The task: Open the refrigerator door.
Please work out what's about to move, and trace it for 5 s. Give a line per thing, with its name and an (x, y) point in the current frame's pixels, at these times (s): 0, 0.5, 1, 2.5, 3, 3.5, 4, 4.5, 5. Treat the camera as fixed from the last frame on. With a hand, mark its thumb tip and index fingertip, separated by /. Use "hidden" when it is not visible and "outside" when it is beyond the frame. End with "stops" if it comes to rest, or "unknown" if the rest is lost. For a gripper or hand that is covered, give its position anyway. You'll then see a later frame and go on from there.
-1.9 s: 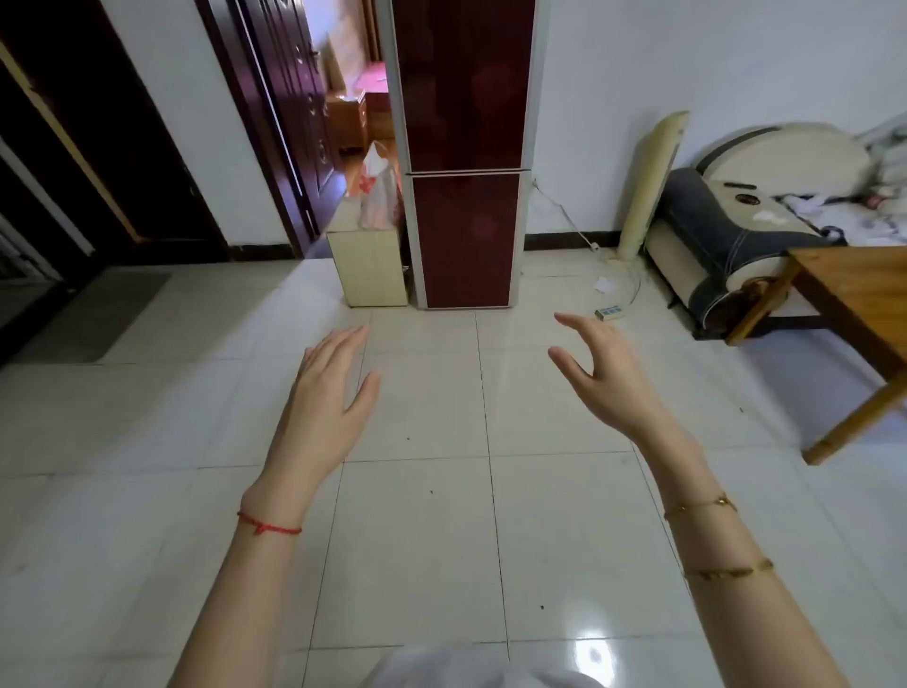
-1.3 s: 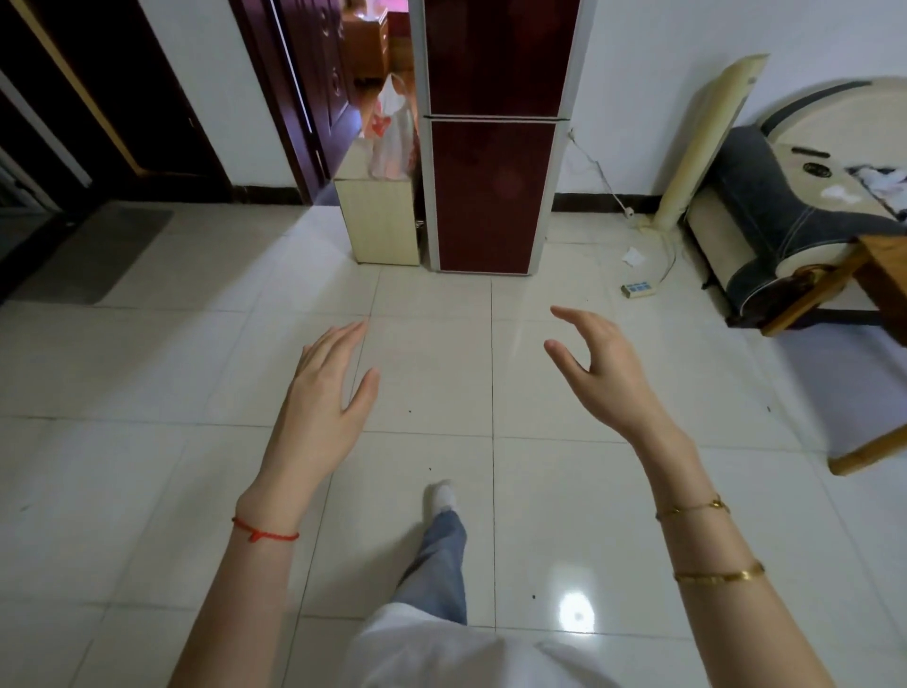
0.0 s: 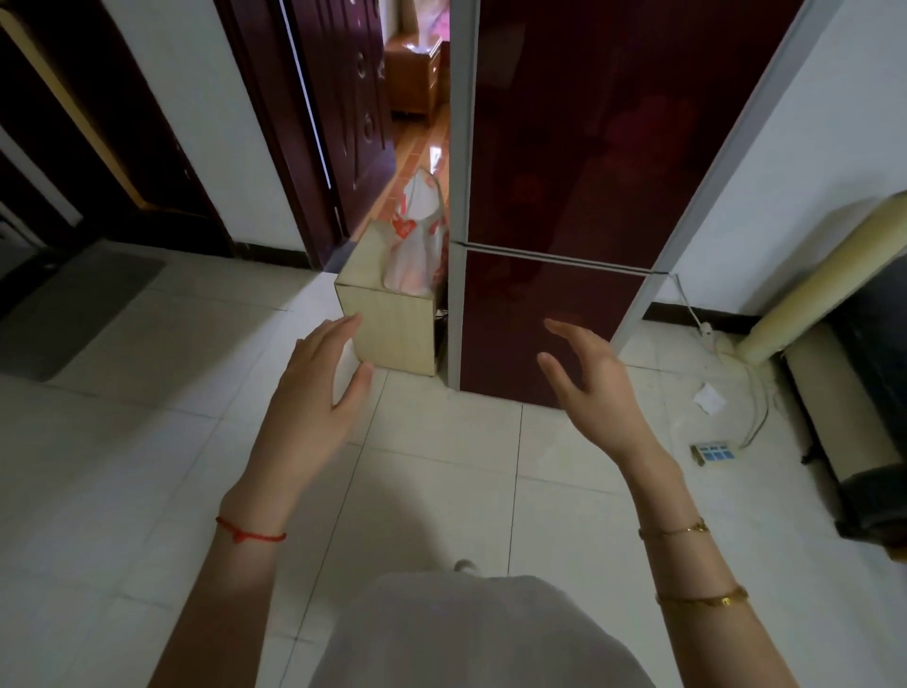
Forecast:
maroon refrigerator door: (602, 128) (602, 128) (602, 128) (631, 48) (616, 56) (631, 68) (695, 76) (806, 83) outside
left hand: (367, 363)/(358, 315) (367, 233)/(364, 201) (352, 167)/(358, 142) (451, 108)/(455, 99) (447, 142)/(450, 150) (478, 103)/(491, 87) (568, 162)/(598, 112) (705, 220)/(743, 169) (849, 263)/outside
right hand: (542, 355)/(546, 322) (488, 242)/(494, 224) (441, 196)/(453, 182) (457, 53)/(485, 10) (453, 80)/(509, 37) (515, 123)/(566, 69) (630, 188)/(679, 120) (876, 264)/outside outside

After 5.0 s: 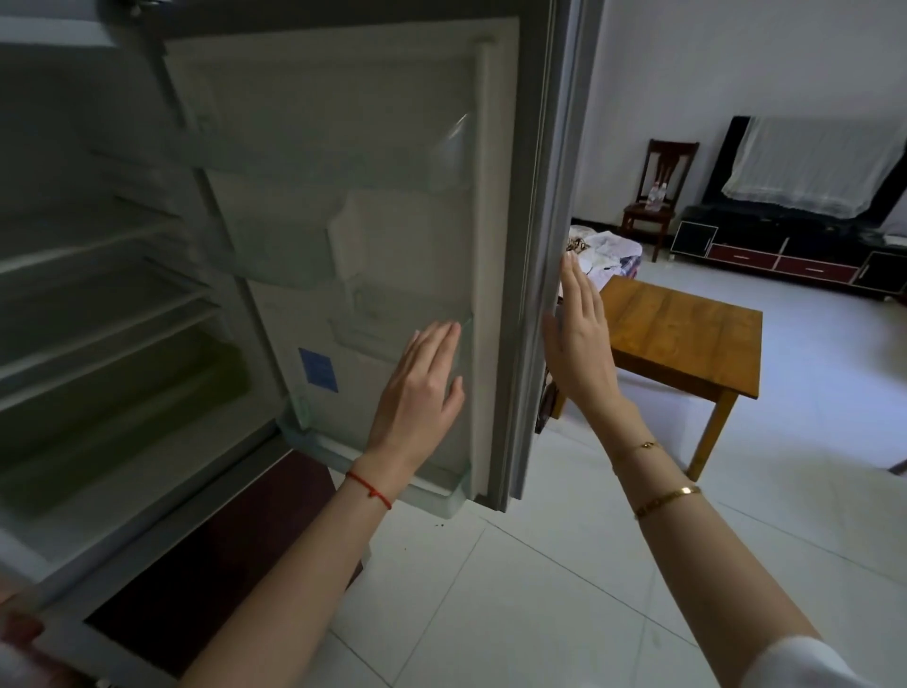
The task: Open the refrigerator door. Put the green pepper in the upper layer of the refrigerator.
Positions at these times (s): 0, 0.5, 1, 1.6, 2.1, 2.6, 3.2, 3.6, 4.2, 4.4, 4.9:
maroon refrigerator door: (376, 262) (377, 245) (364, 237) (391, 298) stops
white and red plastic bag: (21, 645) (21, 645) (21, 645) (21, 645) (21, 645) (21, 645) (21, 645) (21, 645) (21, 645) (21, 645) outside
left hand: (455, 376)/(450, 322) (495, 325)/(496, 282) (509, 298)/(508, 256) (503, 297)/(486, 261) (435, 412)/(401, 382) (381, 618)/(327, 592) outside outside outside outside outside
right hand: (554, 309)/(572, 258) (559, 262)/(572, 215) (550, 236)/(556, 193) (549, 247)/(554, 212) (505, 339)/(493, 305) (455, 455)/(429, 418) (328, 552)/(289, 514) (36, 665)/(1, 620) outside outside outside

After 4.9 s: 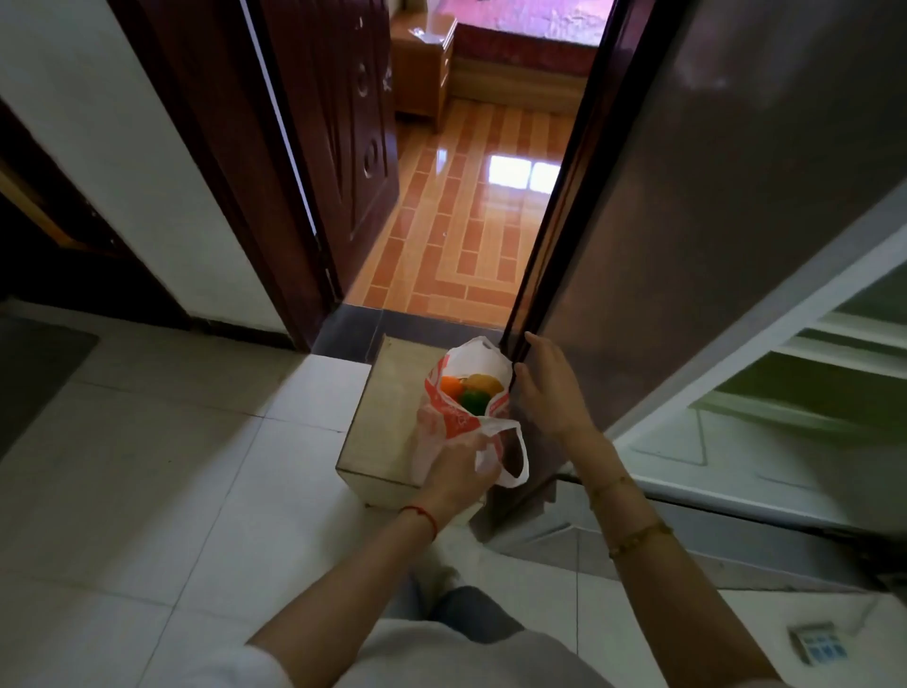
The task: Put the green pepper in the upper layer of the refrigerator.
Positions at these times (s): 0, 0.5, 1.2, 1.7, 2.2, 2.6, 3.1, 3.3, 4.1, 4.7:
white and red plastic bag: (468, 411) (465, 419) (452, 425) (432, 480) (471, 546) (619, 572) (760, 487) (752, 447) (729, 480) (734, 492)
green bell pepper: (475, 401) (475, 401) (447, 411) (428, 491) (475, 628) outside outside outside outside (806, 531)
yellow apple: hidden hidden (427, 435) (391, 510) (423, 632) outside (696, 658) (730, 637) (851, 563) (851, 563)
brownish yellow pear: (483, 384) (483, 384) (478, 400) (478, 499) (535, 660) hidden hidden hidden outside outside
orange: (449, 387) (449, 387) (423, 404) (411, 467) (458, 568) (622, 620) (846, 545) (830, 495) (788, 477) (788, 477)
orange: hidden hidden (450, 393) (450, 470) (507, 582) (670, 637) (734, 586) (757, 567) (841, 500) (841, 500)
left hand: (498, 458)/(494, 436) (534, 457)/(520, 445) (426, 415)/(414, 396) (368, 470)/(361, 426) (410, 586)/(430, 530) (664, 674)/(703, 614) outside outside outside outside
right hand: (513, 363)/(521, 336) (485, 364)/(495, 342) (492, 355)/(484, 352) (510, 441)/(495, 428) (648, 620)/(623, 574) outside outside outside outside (784, 509)/(776, 486)

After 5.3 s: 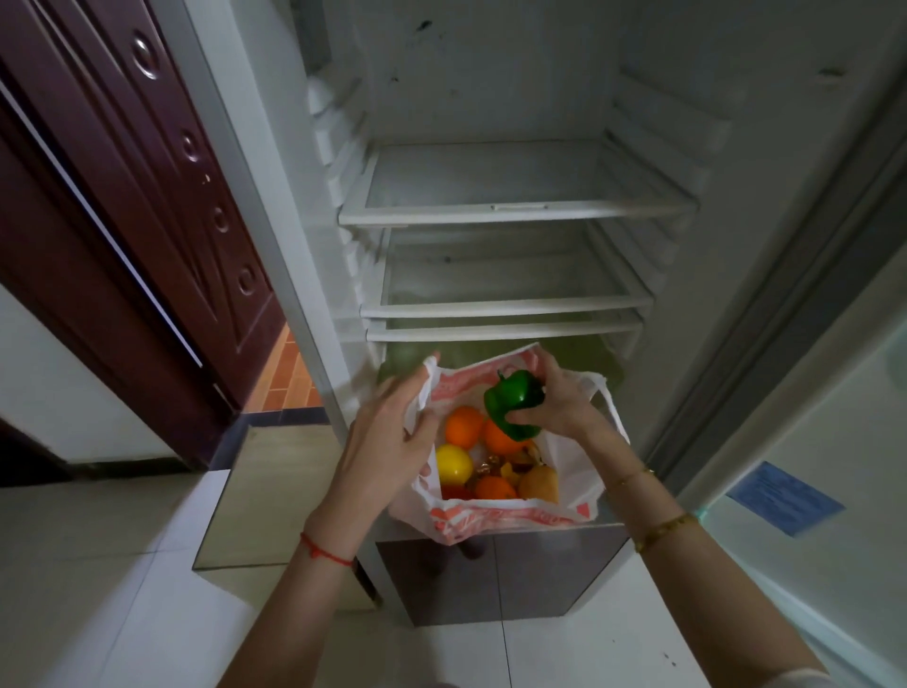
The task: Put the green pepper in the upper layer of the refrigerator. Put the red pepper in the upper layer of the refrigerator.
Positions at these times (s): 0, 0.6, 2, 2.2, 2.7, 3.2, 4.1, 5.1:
green bell pepper: (513, 403) (465, 167) (397, 157) stops
red bell pepper: (456, 492) (456, 492) (456, 492) (447, 500) (465, 435) (444, 365) (489, 160) (477, 161)
left hand: (433, 405)/(435, 348) (425, 382)/(427, 329) (425, 425)/(429, 371) (423, 427)/(427, 371) (418, 407)/(418, 355) (421, 380)/(416, 335) (414, 375)/(417, 322) (422, 411)/(427, 357)
right hand: (509, 420)/(527, 350) (457, 186)/(497, 139) (436, 507)/(467, 494) (425, 516)/(459, 474) (461, 422)/(464, 414) (471, 382)/(467, 367) (479, 164)/(514, 156) (478, 392)/(485, 405)

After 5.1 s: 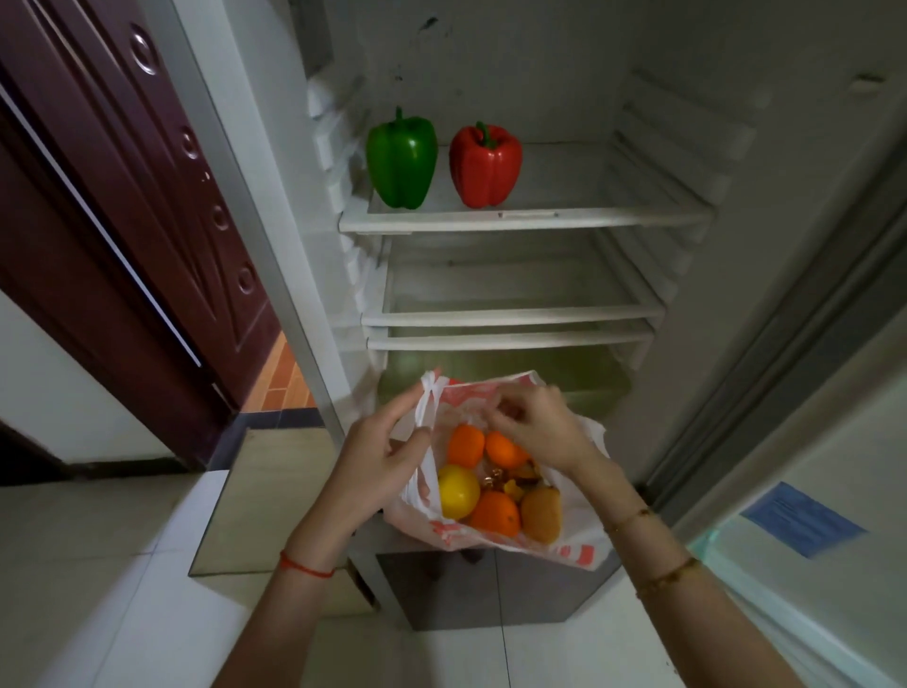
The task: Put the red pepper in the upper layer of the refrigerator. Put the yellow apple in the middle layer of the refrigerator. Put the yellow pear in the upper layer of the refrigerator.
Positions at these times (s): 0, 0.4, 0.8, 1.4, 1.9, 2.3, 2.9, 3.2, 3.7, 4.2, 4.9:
white and red plastic bag: (496, 471) (505, 476) (503, 476) (484, 474) (475, 465) (477, 466) (503, 480) (516, 490) (507, 488) (517, 470) (520, 470)
yellow apple: (455, 491) (454, 493) (452, 492) (474, 327) (417, 275) stops
brownish yellow pear: (541, 514) (541, 514) (541, 514) (541, 514) (541, 514) (541, 514) (541, 514) (536, 525) (512, 434) (567, 164) (554, 161)
left hand: (425, 427)/(430, 370) (418, 450)/(427, 390) (423, 446)/(423, 388) (411, 414)/(413, 355) (415, 402)/(412, 353) (424, 403)/(422, 353) (444, 443)/(450, 386) (444, 452)/(450, 398) (447, 427)/(450, 371) (445, 397)/(452, 339) (442, 397)/(450, 337)
right hand: (483, 406)/(490, 419) (449, 510)/(467, 443) (431, 517)/(469, 437) (456, 350)/(495, 299) (401, 290)/(438, 241) (421, 299)/(459, 261) (519, 491)/(524, 470) (541, 508)/(537, 482) (510, 450)/(526, 402) (551, 192)/(592, 146) (546, 176)/(582, 133)

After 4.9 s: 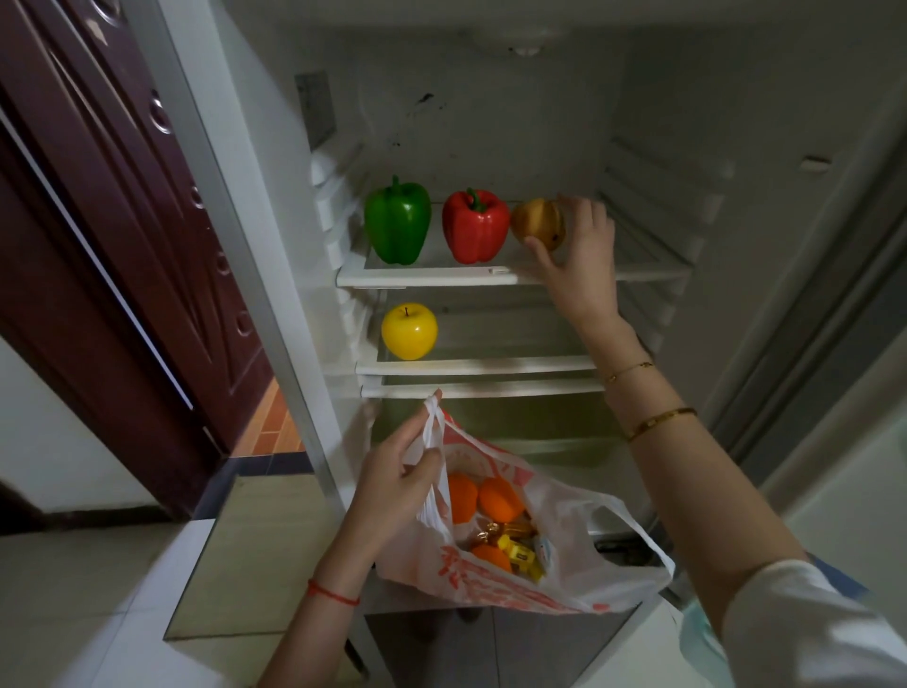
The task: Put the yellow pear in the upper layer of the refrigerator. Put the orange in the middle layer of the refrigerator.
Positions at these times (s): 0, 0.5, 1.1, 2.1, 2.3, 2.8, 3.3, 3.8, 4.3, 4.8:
white and red plastic bag: (510, 525) (502, 540) (505, 542) (485, 519) (481, 518) (488, 530) (492, 526) (482, 507) (492, 528) (491, 529)
orange: (490, 559) (490, 559) (476, 582) (475, 328) (466, 322) (458, 321) stops
orange: (461, 498) (461, 498) (461, 498) (461, 498) (461, 498) (461, 498) (461, 498) (451, 495) (468, 466) (540, 341)
left hand: (432, 449)/(440, 389) (430, 482)/(436, 426) (430, 498)/(431, 443) (415, 463)/(421, 409) (412, 460)/(425, 409) (415, 471)/(417, 415) (404, 491)/(407, 431) (398, 484)/(402, 429) (408, 471)/(412, 418) (424, 456)/(432, 396)
right hand: (530, 238)/(562, 199) (497, 448)/(499, 448) (500, 652)/(470, 570) (464, 345)/(498, 305) (456, 335)/(489, 297) (498, 364)/(499, 376) (455, 522)/(472, 477) (444, 502)/(463, 458) (458, 498)/(486, 440) (519, 365)/(568, 340)

